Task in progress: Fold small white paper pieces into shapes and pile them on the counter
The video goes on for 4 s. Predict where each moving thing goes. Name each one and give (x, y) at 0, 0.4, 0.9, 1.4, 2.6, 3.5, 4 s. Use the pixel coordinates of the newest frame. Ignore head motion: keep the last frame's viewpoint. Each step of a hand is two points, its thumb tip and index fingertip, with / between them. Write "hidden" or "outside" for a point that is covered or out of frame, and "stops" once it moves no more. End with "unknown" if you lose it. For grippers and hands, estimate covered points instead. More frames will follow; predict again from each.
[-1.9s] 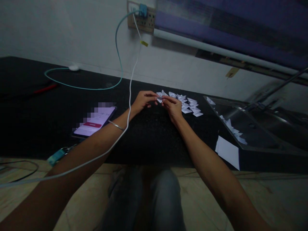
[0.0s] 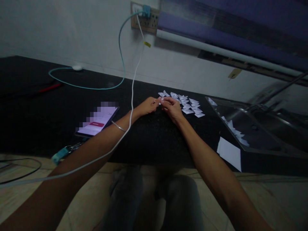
left hand: (164, 97)/(156, 110) (162, 94)/(159, 109) (163, 99)/(162, 106) (163, 99)/(162, 108) (166, 99)/(162, 110) (164, 104)/(162, 110) (165, 100)/(161, 108)

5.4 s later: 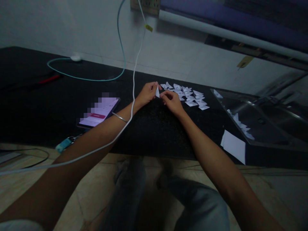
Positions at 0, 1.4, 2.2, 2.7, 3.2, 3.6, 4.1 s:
right hand: (160, 94)/(160, 98) (163, 94)/(163, 97) (162, 95)/(162, 98) (162, 94)/(163, 98) (163, 97)/(164, 99) (163, 97)/(164, 100) (163, 95)/(166, 99)

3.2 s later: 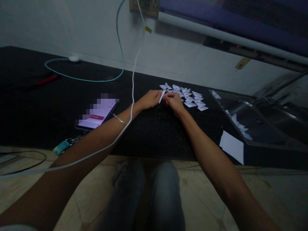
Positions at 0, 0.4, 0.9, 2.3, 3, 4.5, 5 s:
right hand: (162, 98)/(163, 100) (162, 98)/(163, 101) (163, 96)/(166, 100) (160, 97)/(160, 99) (167, 96)/(167, 97) (170, 93)/(168, 94) (170, 93)/(167, 95)

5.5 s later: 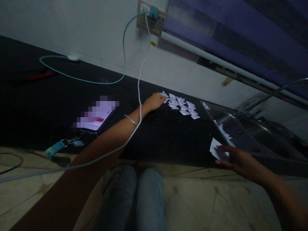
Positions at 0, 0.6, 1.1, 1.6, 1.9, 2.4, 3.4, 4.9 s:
white paper sheet: (220, 150) (229, 146) (164, 102) (163, 105) (165, 104) (168, 103) (167, 103) (165, 98)
left hand: (168, 99)/(165, 105) (176, 114)/(169, 121) (166, 94)/(174, 106) (164, 91)/(172, 106) (167, 93)/(173, 106) (172, 100)/(173, 108) (167, 96)/(172, 100) (165, 97)/(164, 95)
right hand: (217, 159)/(216, 149) (236, 150)/(234, 147) (171, 96)/(167, 94) (168, 100)/(167, 94) (169, 99)/(170, 91) (167, 100)/(170, 90) (168, 100)/(171, 91) (171, 93)/(167, 96)

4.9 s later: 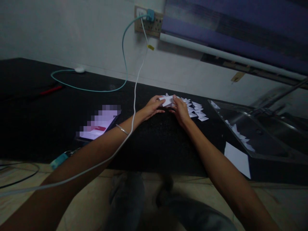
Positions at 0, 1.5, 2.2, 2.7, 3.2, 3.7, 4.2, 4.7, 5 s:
left hand: (167, 100)/(166, 98) (168, 99)/(166, 106) (167, 100)/(169, 103) (168, 100)/(166, 104) (166, 99)/(164, 103) (167, 97)/(166, 100) (167, 95)/(166, 102) (166, 94)/(164, 104) (164, 92)/(162, 104)
right hand: (173, 95)/(170, 99) (167, 102)/(169, 106) (167, 103)/(168, 105) (166, 103)/(168, 105) (166, 103)/(167, 107) (166, 99)/(165, 108) (165, 101)/(166, 110) (164, 103)/(165, 111) (163, 103)/(166, 111)

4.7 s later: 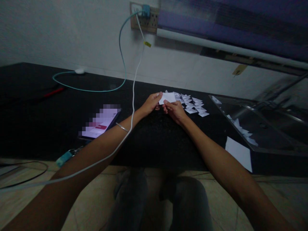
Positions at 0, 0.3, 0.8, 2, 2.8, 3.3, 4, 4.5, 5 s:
white paper sheet: (167, 98) (167, 98) (166, 101) (165, 100) (162, 103) (161, 98) (162, 97) (163, 94) (165, 100)
left hand: (165, 91)/(164, 101) (163, 89)/(161, 102) (167, 96)/(160, 104) (166, 94)/(162, 101) (162, 92)/(159, 99) (158, 88)/(156, 95) (163, 96)/(164, 98) (163, 95)/(161, 101) (167, 100)/(164, 105)
right hand: (163, 100)/(165, 108) (162, 100)/(166, 108) (163, 104)/(167, 110) (165, 99)/(170, 108) (163, 101)/(166, 108) (158, 108)/(160, 95) (159, 106)/(160, 99) (163, 101)/(166, 93) (166, 101)/(167, 96)

